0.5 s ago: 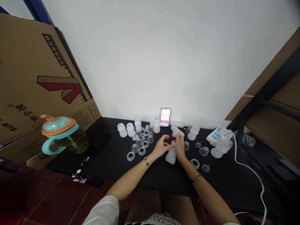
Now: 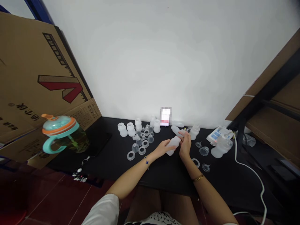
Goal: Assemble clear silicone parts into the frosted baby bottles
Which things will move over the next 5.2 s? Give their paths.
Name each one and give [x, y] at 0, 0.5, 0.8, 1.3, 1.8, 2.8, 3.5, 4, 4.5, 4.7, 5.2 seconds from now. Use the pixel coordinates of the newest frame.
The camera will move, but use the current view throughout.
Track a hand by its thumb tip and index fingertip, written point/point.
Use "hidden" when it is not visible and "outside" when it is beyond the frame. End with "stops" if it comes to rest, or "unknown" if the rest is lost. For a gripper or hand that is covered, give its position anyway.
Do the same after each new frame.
frosted baby bottle: [173, 146] [163, 136] [164, 135] [165, 137] [167, 139] [165, 137] [168, 139] stops
left hand: [177, 147]/[176, 144] [163, 131]/[168, 134] [167, 135]/[167, 133] [169, 138]/[168, 133] [169, 137]/[171, 138] [168, 136]/[168, 135] [171, 139]/[169, 138] [172, 140]/[171, 138] [172, 140]/[171, 135] stops
right hand: [186, 132]/[184, 131] [183, 131]/[179, 134] [176, 133]/[177, 130] [180, 132]/[177, 131] [182, 131]/[176, 133] [175, 133]/[175, 133] [176, 133]/[177, 132] [177, 132]/[176, 132] [177, 133]/[176, 132] stops

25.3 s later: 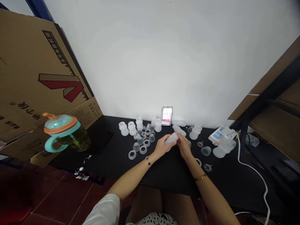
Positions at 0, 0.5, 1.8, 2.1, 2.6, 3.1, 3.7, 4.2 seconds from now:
left hand: [175, 143]/[173, 136] [176, 142]/[175, 139] [177, 143]/[176, 139] [177, 144]/[176, 138] [176, 145]/[175, 137] [177, 144]/[175, 138] [177, 143]/[177, 141] [178, 144]/[177, 141]

